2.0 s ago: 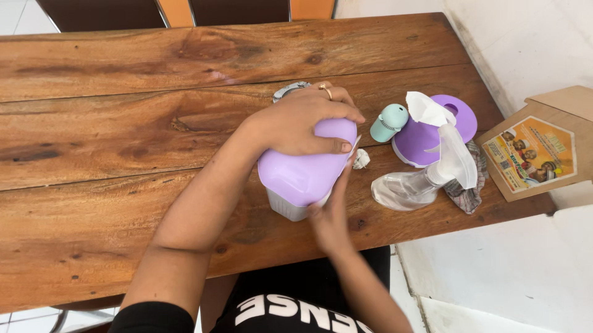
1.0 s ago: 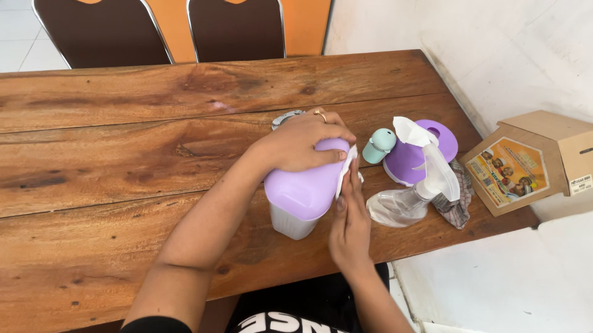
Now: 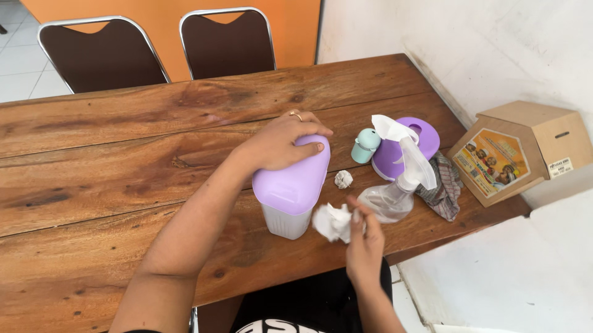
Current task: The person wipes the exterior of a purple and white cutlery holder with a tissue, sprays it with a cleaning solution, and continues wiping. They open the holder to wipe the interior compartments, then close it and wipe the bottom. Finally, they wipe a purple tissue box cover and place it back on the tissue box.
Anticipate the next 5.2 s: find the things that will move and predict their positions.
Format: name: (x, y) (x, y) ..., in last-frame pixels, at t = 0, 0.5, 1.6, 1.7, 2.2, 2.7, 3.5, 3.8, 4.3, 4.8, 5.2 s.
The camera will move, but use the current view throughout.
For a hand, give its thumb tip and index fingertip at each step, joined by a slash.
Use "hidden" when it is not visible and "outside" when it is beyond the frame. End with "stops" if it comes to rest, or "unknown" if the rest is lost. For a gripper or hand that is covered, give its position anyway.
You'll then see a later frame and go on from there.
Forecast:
white cutlery holder with purple lid: (291, 189) (288, 191) (294, 188) (289, 184) (298, 171) (271, 184) (270, 197) stops
white wiping tissue: (334, 223) (308, 219) (330, 202) (324, 204) (292, 248) (277, 256) (343, 191) (285, 223) (310, 177) hidden hidden
left hand: (319, 149)/(328, 135) (319, 158)/(332, 144) (318, 142)/(323, 130) (313, 134)/(317, 122) (310, 121)/(306, 113) (283, 139)/(238, 138) (277, 185)/(233, 188) (309, 152)/(303, 131) (302, 158)/(290, 141) (301, 160)/(287, 137) (299, 152)/(280, 132)
right hand: (356, 214)/(349, 202) (302, 234)/(321, 198) (331, 207)/(328, 187) (335, 213)/(325, 192) (312, 269)/(294, 247) (302, 267)/(278, 252) (348, 201)/(352, 188) (275, 238)/(296, 200) (281, 234)/(298, 191) (300, 207)/(310, 178) (302, 211)/(303, 184)

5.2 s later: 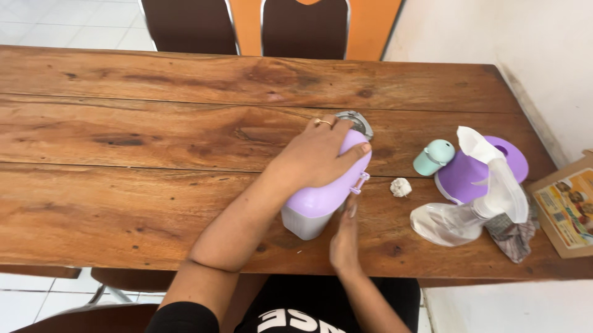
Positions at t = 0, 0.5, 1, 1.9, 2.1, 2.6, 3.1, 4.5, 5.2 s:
white cutlery holder with purple lid: (324, 190) (327, 189) (327, 182) (329, 175) (329, 180) (326, 175) (329, 176) (330, 171) (322, 170)
white wiping tissue: hidden hidden (340, 201) (291, 202) (305, 217) (347, 199) (349, 205) (365, 173) (381, 194)
left hand: (365, 149)/(346, 124) (370, 149)/(354, 126) (370, 139)/(354, 121) (369, 138)/(356, 123) (370, 139)/(356, 116) (340, 159)/(358, 129) (343, 160)/(358, 128) (339, 138)/(348, 114) (318, 136)/(317, 104)
right hand: (351, 208)/(355, 181) (336, 226)/(352, 191) (308, 243)/(332, 207) (289, 246)/(294, 213) (314, 240)/(308, 218) (339, 218)/(353, 188) (357, 186)/(360, 172) (342, 204)/(361, 179) (378, 213)/(388, 187)

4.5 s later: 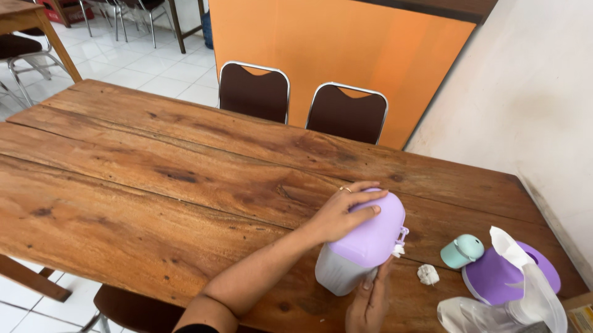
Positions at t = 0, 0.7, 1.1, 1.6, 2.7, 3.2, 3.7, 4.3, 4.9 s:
white cutlery holder with purple lid: (361, 242) (356, 240) (361, 241) hidden (377, 256) (375, 261) (371, 261) (374, 260) (375, 256)
white wiping tissue: (393, 253) (409, 277) (377, 284) (364, 292) (388, 297) (398, 301) (444, 311) (384, 191) (374, 217)
left hand: (376, 213)/(386, 194) (359, 208)/(360, 179) (379, 201)/(379, 202) unknown
right hand: (366, 279)/(388, 257) (404, 297)/(416, 271) (345, 300)/(389, 261) (338, 297)/(360, 262) (365, 295)/(406, 279) (389, 315)/(399, 298) (446, 325)/(454, 313) (395, 214)/(387, 193) (404, 240)/(377, 222)

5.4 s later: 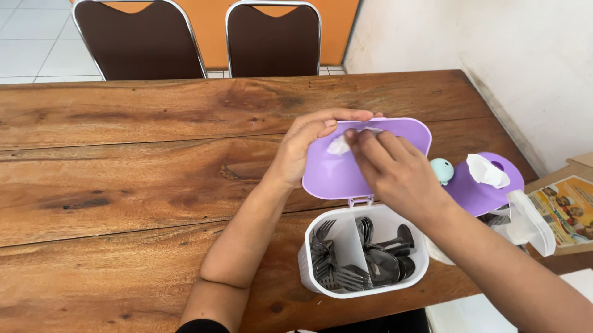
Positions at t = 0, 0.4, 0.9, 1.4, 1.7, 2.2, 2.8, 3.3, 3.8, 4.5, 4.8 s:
white cutlery holder with purple lid: (364, 239) (359, 240) (360, 247) (362, 249) (362, 248) (359, 246) (352, 246) (354, 246) (351, 232) (364, 236) (369, 242)
white wiping tissue: (341, 144) (384, 180) (379, 215) hidden hidden hidden (430, 257) (408, 255) (427, 251) (424, 249) (402, 252)
left hand: (331, 125)/(366, 118) (328, 127)/(344, 118) (367, 194)/(373, 171) (387, 216)/(385, 204) (382, 213)/(387, 197) (376, 222)/(384, 193) (364, 211)/(381, 182) (363, 211)/(375, 179) (352, 188)/(354, 162) (356, 198)/(362, 160) (374, 244)/(385, 218)
right hand: (369, 160)/(356, 133) (421, 197)/(395, 178) (394, 219)/(396, 209) (382, 215)/(383, 198) (382, 213)/(385, 193) (387, 213)/(389, 195) (453, 268)/(442, 252) (415, 284)/(405, 267) (430, 258)/(434, 244) (423, 264)/(430, 247) (395, 273)/(402, 242)

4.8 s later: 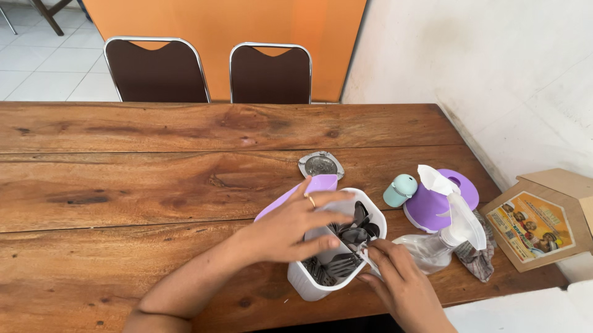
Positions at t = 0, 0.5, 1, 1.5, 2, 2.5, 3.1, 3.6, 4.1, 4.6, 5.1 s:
white cutlery holder with purple lid: (332, 240) (331, 240) (333, 243) (337, 242) (337, 240) (335, 241) (341, 246) stops
white wiping tissue: (370, 259) (378, 259) (392, 250) (427, 243) (410, 254) (348, 288) (361, 292) (365, 302) (370, 304) (367, 302) hidden
left hand: (335, 241)/(347, 219) (338, 245)/(342, 234) (340, 248)/(343, 241) (335, 278)/(340, 264) (319, 294)/(317, 279) (324, 294)/(311, 263) (328, 297)/(317, 272) (330, 303)/(315, 278) stops
right hand: (364, 279)/(369, 248) (370, 275)/(370, 256) (385, 255)/(377, 245) (423, 243)/(414, 230) (403, 267)/(402, 241) (342, 297)/(342, 281) (342, 308)/(359, 294) (350, 317)/(359, 301) (348, 312)/(364, 296) (344, 311)/(362, 293) (344, 307)/(355, 296)

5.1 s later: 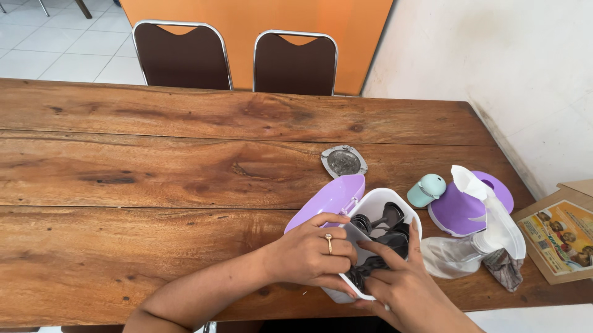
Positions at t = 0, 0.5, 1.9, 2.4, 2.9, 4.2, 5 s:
white cutlery holder with purple lid: (367, 241) (368, 240) (367, 238) (367, 232) (355, 220) (353, 217) (357, 223)
white wiping tissue: hidden hidden (399, 280) (405, 250) (379, 248) hidden (377, 274)
left hand: (352, 297)/(336, 272) (353, 295)/(338, 269) (354, 292)/(343, 265) (375, 284)/(355, 265) (359, 266)/(332, 247) (365, 264)/(336, 248) (375, 277)/(349, 252)
right hand: (362, 304)/(375, 294) (360, 304)/(382, 297) (396, 297)/(408, 287) (386, 287)/(401, 250) (373, 293)/(386, 245) (387, 260)/(382, 220) (371, 275)/(388, 254)

